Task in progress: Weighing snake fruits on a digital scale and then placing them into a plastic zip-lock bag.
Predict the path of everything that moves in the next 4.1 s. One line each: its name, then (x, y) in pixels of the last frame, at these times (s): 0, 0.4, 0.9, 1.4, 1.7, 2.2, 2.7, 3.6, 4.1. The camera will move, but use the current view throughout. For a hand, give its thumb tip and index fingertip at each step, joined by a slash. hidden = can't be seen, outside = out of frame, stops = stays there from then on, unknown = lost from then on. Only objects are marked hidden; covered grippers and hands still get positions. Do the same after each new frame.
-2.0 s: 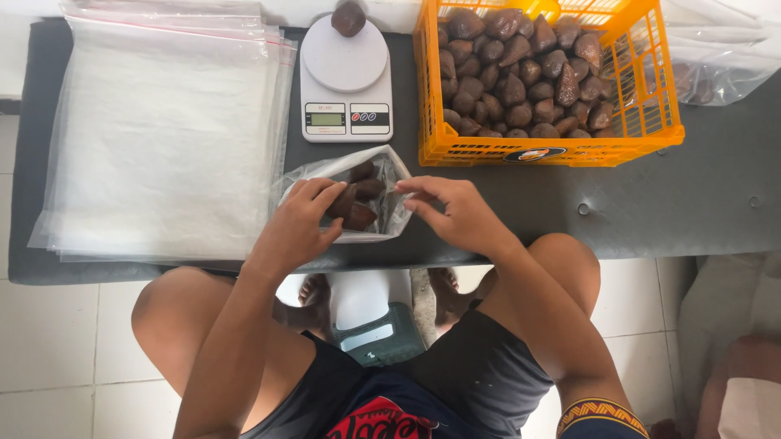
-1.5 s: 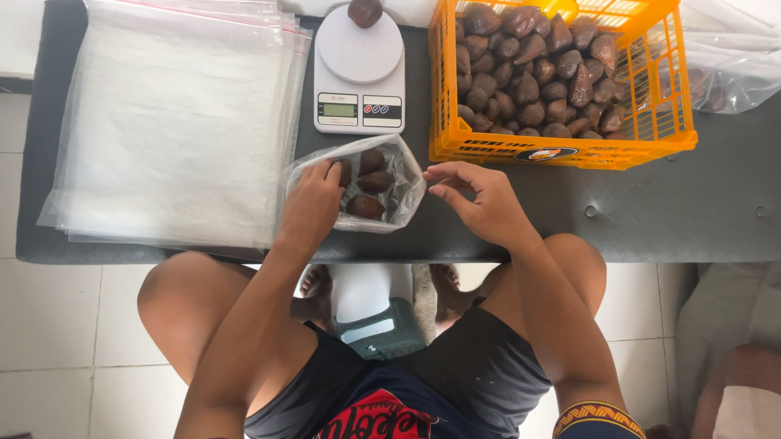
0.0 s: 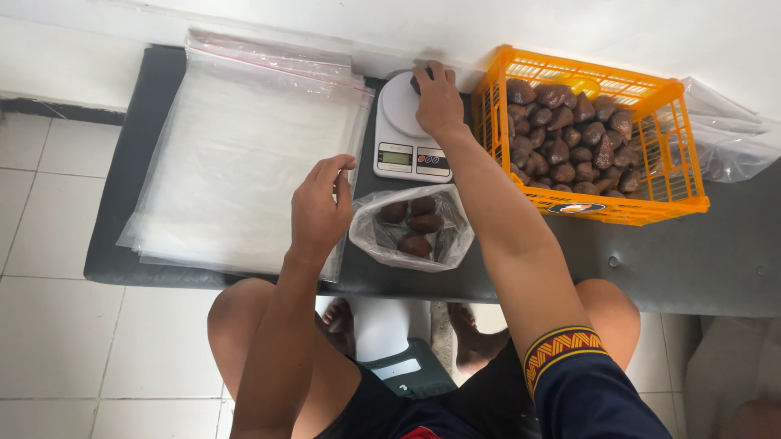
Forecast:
brown snake fruit: (421, 80) (426, 129) (394, 226) (385, 222) (371, 218) hidden hidden hidden hidden
clear zip-lock bag with snake fruits: (411, 227) (411, 227) (419, 222) (423, 223) (413, 225) (419, 226) (421, 222) (426, 218) (442, 213)
left hand: (340, 176)/(352, 161) (350, 184)/(355, 171) (355, 213)/(352, 203) (362, 204)/(360, 197) (364, 206)/(356, 195) (379, 208)/(359, 211) (387, 203)/(379, 203) (332, 201)/(341, 192) (370, 204)/(367, 195)
right hand: (433, 104)/(415, 70) (416, 143)/(430, 109) (393, 239)/(393, 213) (383, 235)/(379, 220) (445, 223)/(443, 212) (468, 220)/(466, 222) (466, 220)/(462, 216) (513, 213)/(508, 202) (517, 215)/(508, 209)

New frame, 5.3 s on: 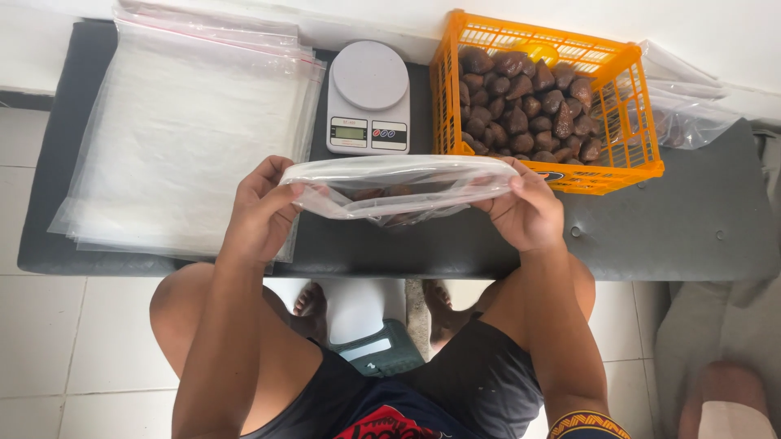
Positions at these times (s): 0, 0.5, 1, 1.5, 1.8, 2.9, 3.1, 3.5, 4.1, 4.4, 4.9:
clear zip-lock bag with snake fruits: (398, 189) (390, 176) (257, 33) (256, 101) (258, 99) (252, 104) (255, 107) (266, 117) (270, 121) (267, 116) (269, 123)
left hand: (302, 187)/(298, 172) (312, 178)/(308, 163) (87, 26)/(87, 11) (210, 161)/(201, 138) (213, 155)/(204, 148) (163, 155)/(164, 145) (174, 155)/(175, 146) (185, 157)/(200, 145) (222, 172)/(214, 163) (176, 169)/(175, 157) (178, 181)/(179, 147)
right hand: (509, 179)/(491, 169) (470, 165)/(472, 156) outside (343, 136)/(340, 122) (332, 123)/(340, 117) (370, 116)/(361, 101) (356, 120)/(352, 108) (351, 126)/(346, 107) (361, 133)/(354, 119) (383, 125)/(375, 115) (376, 144)/(372, 126)

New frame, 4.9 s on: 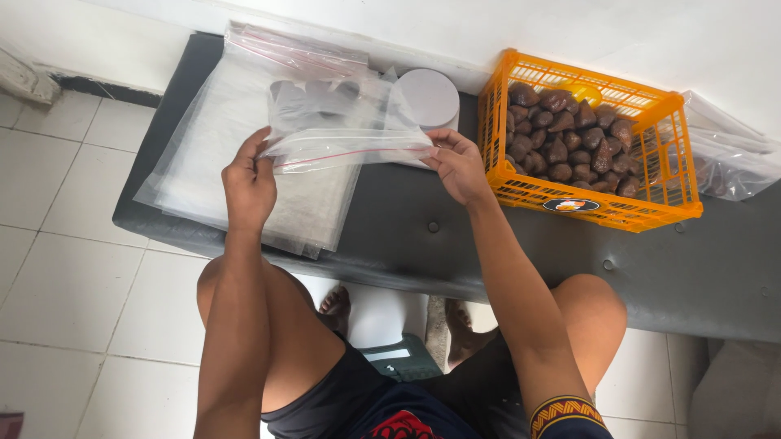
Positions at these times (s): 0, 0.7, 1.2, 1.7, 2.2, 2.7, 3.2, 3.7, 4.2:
clear zip-lock bag with snake fruits: (342, 122) (345, 134) (339, 128) (339, 123) (344, 130) (344, 136) (350, 146) (354, 150) (357, 143)
left hand: (261, 160)/(267, 133) (284, 174)/(283, 164) (250, 168)/(257, 163) (262, 167)/(271, 152) (266, 169)/(259, 160) (272, 187)/(279, 175) (270, 209)/(271, 197) (311, 211)/(305, 200) (279, 204)/(287, 200)
right hand: (428, 151)/(426, 136) (416, 158)/(419, 151) (435, 155)/(430, 149) (429, 160)/(425, 144) (439, 162)/(441, 154) (442, 168)/(431, 156) (437, 187)/(438, 172) (435, 193)/(430, 178) (454, 173)/(454, 171)

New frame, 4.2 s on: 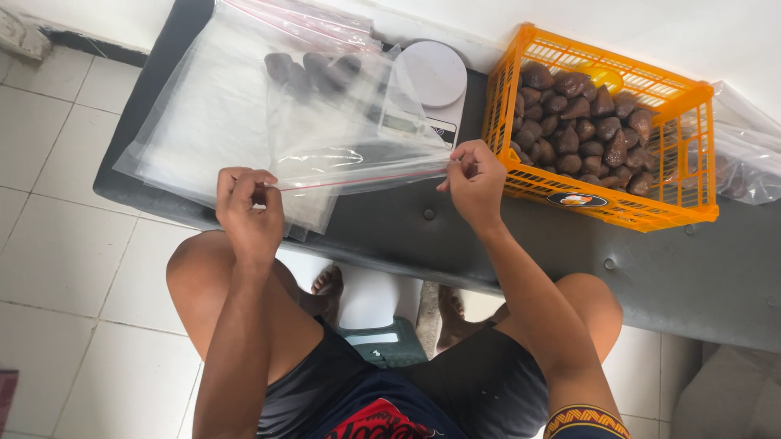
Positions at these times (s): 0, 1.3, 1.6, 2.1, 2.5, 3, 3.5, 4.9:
clear zip-lock bag with snake fruits: (348, 126) (354, 133) (354, 136) (362, 139) (352, 131) stops
left hand: (263, 187)/(270, 183) (281, 199)/(293, 182) (277, 206)/(297, 183) (315, 169)/(342, 158) (430, 152)/(441, 156) (435, 156)/(437, 161) (436, 159)/(431, 163) (386, 46)/(394, 49)
right hand: (452, 164)/(452, 162) (463, 167)/(464, 165) (464, 168)/(465, 166) (463, 173)/(463, 169) (461, 183)/(457, 178) (461, 206)/(461, 197) (438, 216)/(434, 224) (434, 219)/(440, 241)

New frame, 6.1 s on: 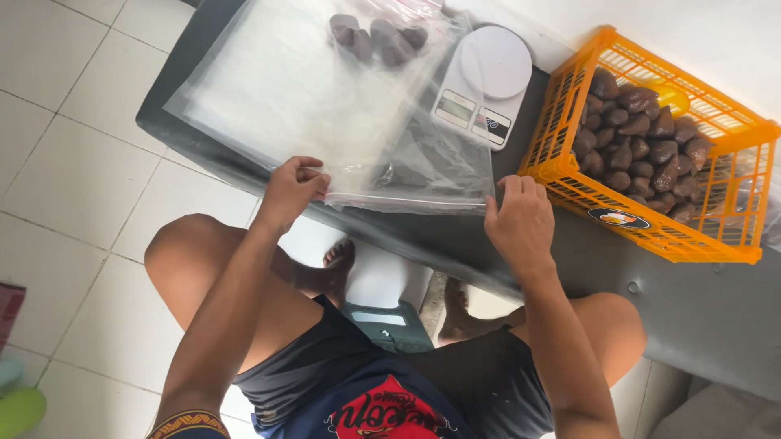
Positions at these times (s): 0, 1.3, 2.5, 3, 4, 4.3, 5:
clear zip-lock bag with snake fruits: (397, 116) (401, 118) outside (359, 57) (357, 83) stops
left hand: (327, 180)/(321, 164) (361, 170)/(362, 171) outside (274, 115)/(281, 102) (353, 31)/outside (355, 46)/(344, 2) (364, 92)/(356, 62)
right hand: (485, 201)/(496, 191) (365, 211)/(372, 193) outside (440, 113)/(439, 106) (350, 48)/(352, 13) (357, 54)/(368, 12) (366, 89)/(379, 60)

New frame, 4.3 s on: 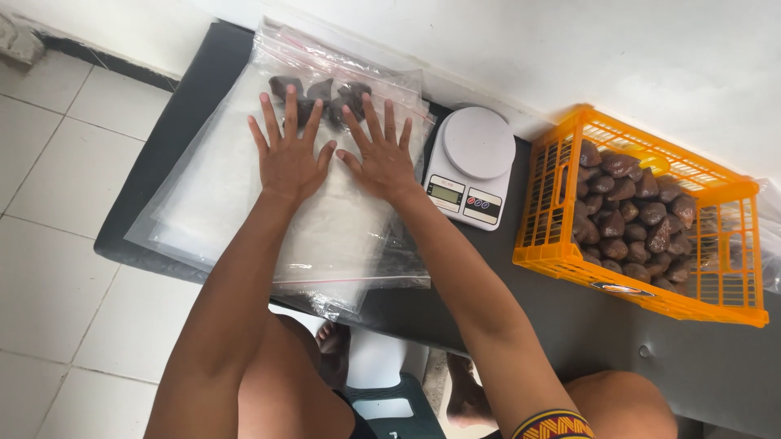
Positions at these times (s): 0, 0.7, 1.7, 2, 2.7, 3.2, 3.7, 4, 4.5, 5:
left hand: (334, 141)/(319, 100) (348, 186)/(336, 154) (309, 284)/(320, 267) (308, 285)/(314, 272) (285, 268)/(280, 275) (310, 285)/(323, 262) (288, 267)/(289, 260) (267, 254)/(272, 249) (260, 257)/(265, 246) (252, 227)/(255, 226)
right hand: (337, 149)/(344, 107) (350, 185)/(361, 151) (419, 287)/(419, 276) (422, 279)/(418, 276) (414, 265)/(424, 274) (410, 266)/(428, 269) (415, 267)/(406, 267) (424, 253)/(416, 247) (419, 258)/(414, 254) (421, 231)/(423, 229)

